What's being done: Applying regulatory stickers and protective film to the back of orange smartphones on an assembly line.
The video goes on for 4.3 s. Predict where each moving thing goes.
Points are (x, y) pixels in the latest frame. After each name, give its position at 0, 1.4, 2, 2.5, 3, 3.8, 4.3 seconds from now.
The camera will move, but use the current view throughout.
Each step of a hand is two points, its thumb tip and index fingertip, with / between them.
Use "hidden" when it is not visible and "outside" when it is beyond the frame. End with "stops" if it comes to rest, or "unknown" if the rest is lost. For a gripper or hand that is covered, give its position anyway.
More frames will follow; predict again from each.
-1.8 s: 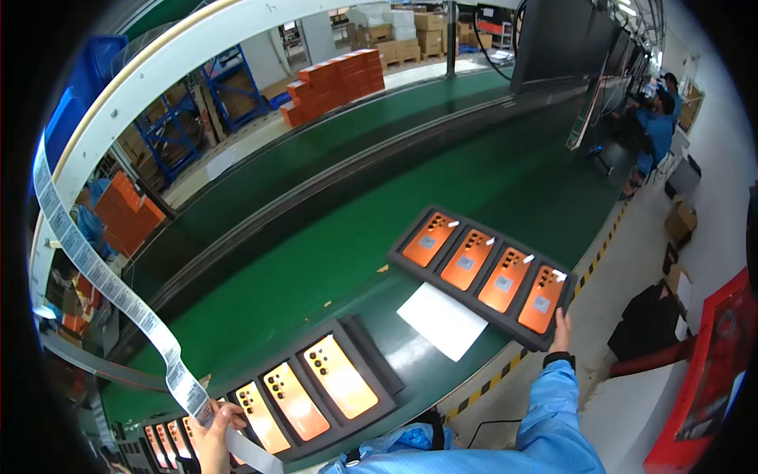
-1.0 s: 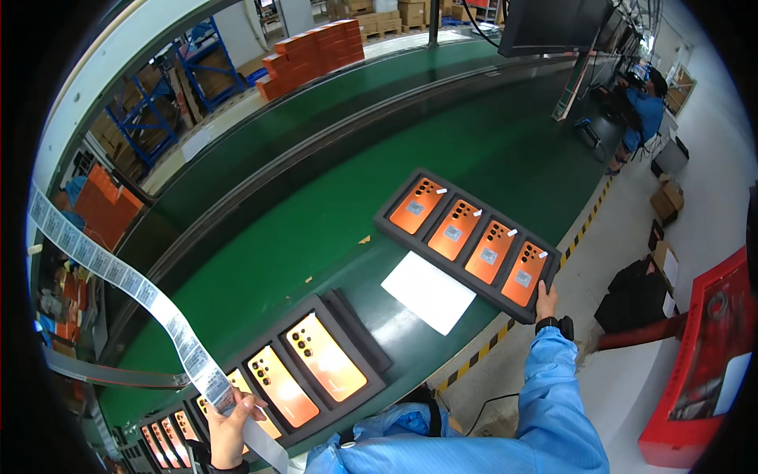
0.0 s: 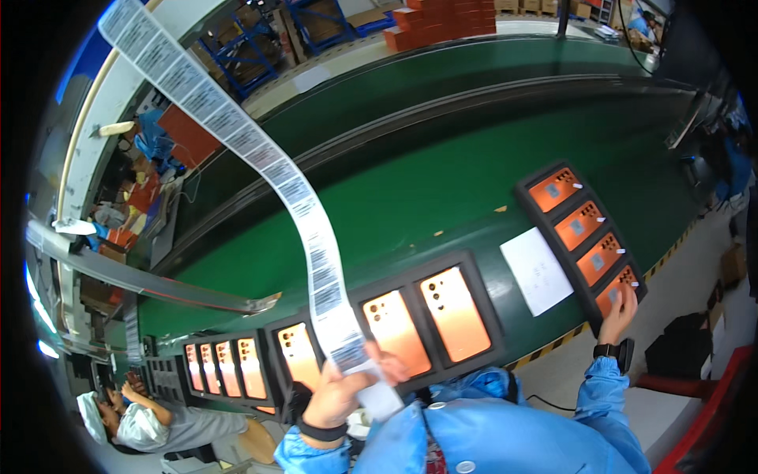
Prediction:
long strip of regulatory labels: (275, 166) (295, 244) (302, 254) (331, 225) (336, 246) (337, 204) (333, 214)
small regulatory sticker: hidden (407, 358) (411, 346) (471, 303) (497, 290) (506, 286) (507, 287)
left hand: (373, 376)/(377, 360) (397, 357)/(413, 345) (404, 342)/(419, 333) (396, 295)/(407, 289) (444, 296)/(445, 280) (463, 284)/(455, 285) (464, 303)/(455, 292)
right hand: (617, 293)/(625, 286) (426, 369)/(421, 363) (428, 349)/(417, 339) (479, 306)/(478, 294) (507, 292)/(510, 281) (515, 289)/(519, 280) (519, 289)/(522, 281)

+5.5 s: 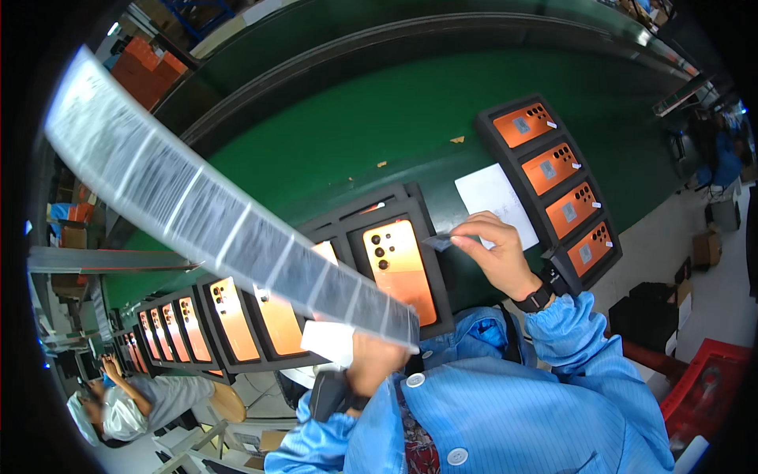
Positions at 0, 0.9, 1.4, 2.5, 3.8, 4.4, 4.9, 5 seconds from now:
long strip of regulatory labels: (225, 231) (239, 389) (242, 374) (235, 341) (267, 164) (234, 202) (212, 234) (213, 227)
small regulatory sticker: (437, 242) (398, 292) stops
left hand: (405, 320)/(412, 310) (427, 387)/(436, 376) (430, 388)/(438, 374) (429, 392)/(438, 374) (378, 303)/(381, 287) (319, 318)/(339, 301) (307, 313)/(328, 295) (297, 310)/(312, 289)
right hand: (456, 240)/(455, 233) (396, 288)/(402, 283) (398, 284)/(405, 280) (403, 290)/(408, 282) (406, 292)/(394, 274) (342, 329)/(317, 317) (336, 330)/(321, 320) (337, 334)/(323, 325)

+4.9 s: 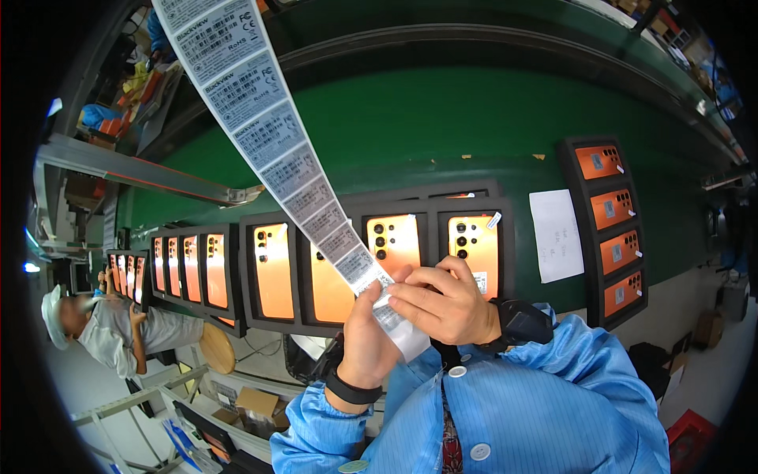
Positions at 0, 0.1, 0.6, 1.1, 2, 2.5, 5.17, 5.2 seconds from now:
long strip of regulatory labels: (290, 172) (295, 165) (358, 123) (422, 98) (422, 78) (359, 100) (597, 332) (597, 332)
small regulatory sticker: (386, 314) (382, 305) (461, 256) (471, 247) (504, 232) (488, 230) (402, 288) (402, 288)
left hand: (378, 284)/(402, 272) (368, 279)/(388, 261) (395, 238)/(402, 223) (428, 245)/(410, 235) (417, 225)/(404, 226) (407, 230)/(414, 225) (446, 388)/(441, 387) (446, 388)/(441, 387)
right hand: (408, 309)/(398, 296) (410, 314)/(400, 302) (478, 262)/(482, 249) (491, 250)/(494, 243) (518, 235)/(521, 230) (502, 234)/(505, 228) (414, 280)/(419, 276) (414, 280)/(418, 276)

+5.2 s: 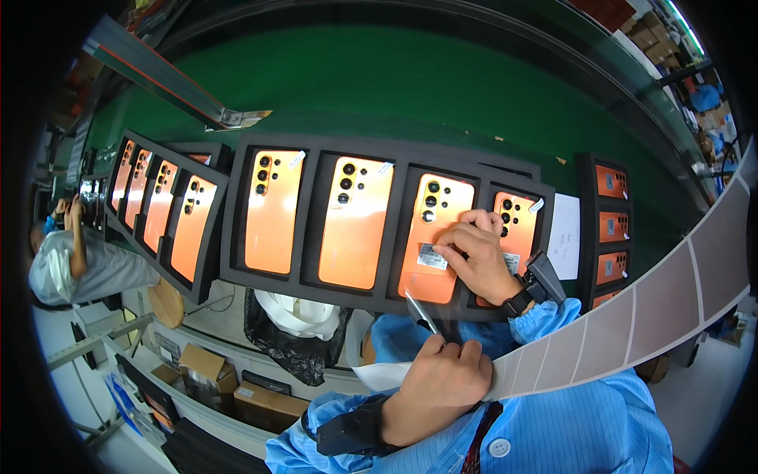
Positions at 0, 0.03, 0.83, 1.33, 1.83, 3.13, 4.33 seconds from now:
long strip of regulatory labels: (628, 326) (628, 326) (632, 325) (529, 127) (445, 71) (338, 86) (339, 71)
left hand: (469, 374)/(463, 373) (469, 375)/(463, 373) (468, 368)/(460, 369) (464, 276)/(470, 263) (409, 211)/(434, 204) (314, 194)/(357, 198) (323, 192)/(359, 191)
right hand: (437, 250)/(443, 247) (437, 250)/(443, 247) (422, 247)/(430, 189) (522, 205)/(520, 186) outside (339, 255)/(328, 235) (342, 250)/(337, 236)

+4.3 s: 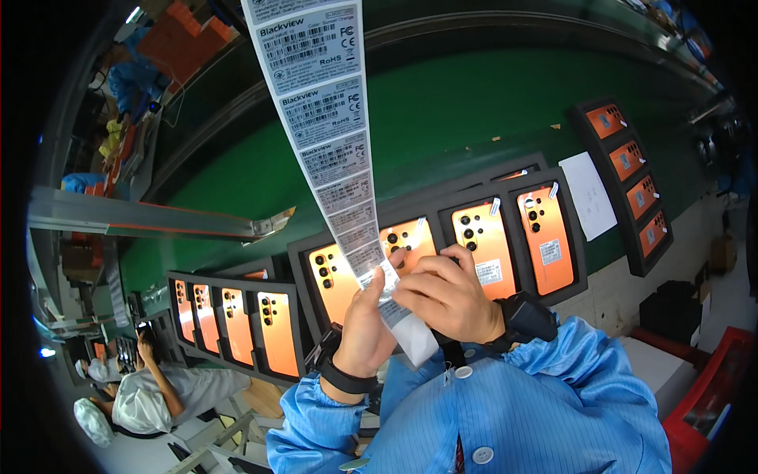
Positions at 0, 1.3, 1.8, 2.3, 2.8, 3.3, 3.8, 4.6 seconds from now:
long strip of regulatory labels: (338, 164) (268, 178) (242, 150) (315, 71) (310, 87) (398, 124) (607, 177) (467, 123)
small regulatory sticker: (392, 309) (475, 223) (474, 224) (479, 216) (484, 212) (484, 216) (425, 274) (488, 199)
left hand: (377, 268)/(404, 252) (382, 253)/(380, 235) (382, 250)/(370, 234) (400, 235)/(396, 227) (412, 227)/(407, 227) (412, 251)/(414, 238) (453, 357)/(450, 347) (418, 231)/(411, 227)
right hand: (414, 306)/(405, 299) (482, 238)/(490, 227) (487, 238)/(493, 233) (492, 223)/(498, 217) (498, 221)/(501, 215) (498, 219)/(499, 214) (435, 270)/(436, 262) (499, 203)/(499, 195)

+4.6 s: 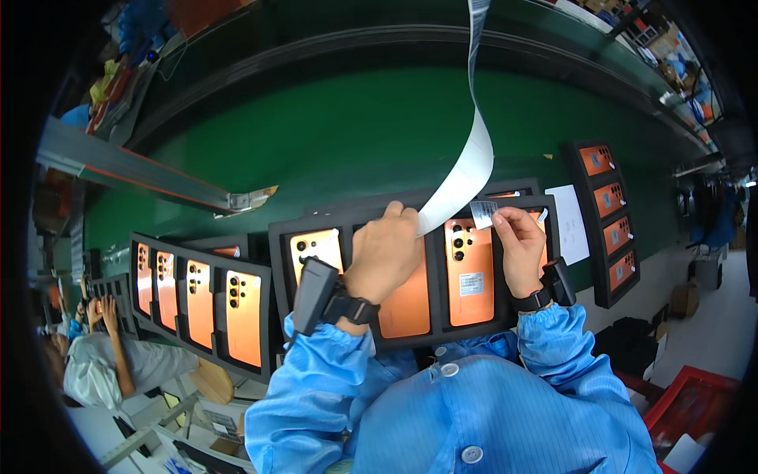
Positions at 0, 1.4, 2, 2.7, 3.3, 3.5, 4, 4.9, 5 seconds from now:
long strip of regulatory labels: (480, 136) (620, 292) (609, 294) (608, 289) (608, 289) (608, 288) (612, 276) (459, 124) (457, 122)
small regulatory sticker: (483, 213) (399, 295) stops
left hand: (410, 232)/(403, 227) (432, 375)/(427, 380) (429, 382)/(427, 381) (428, 382)/(427, 379) (430, 377)/(425, 380) (428, 377)/(426, 378) (425, 378)/(425, 376) (404, 261)/(425, 227) (396, 246)/(417, 199)
right hand: (493, 219)/(494, 211) (407, 287)/(412, 282) (404, 289)/(409, 284) (404, 288)/(408, 285) (405, 288)/(409, 285) (405, 290)/(409, 285) (406, 293)/(402, 258) (474, 240)/(470, 228) (467, 260)/(461, 250)

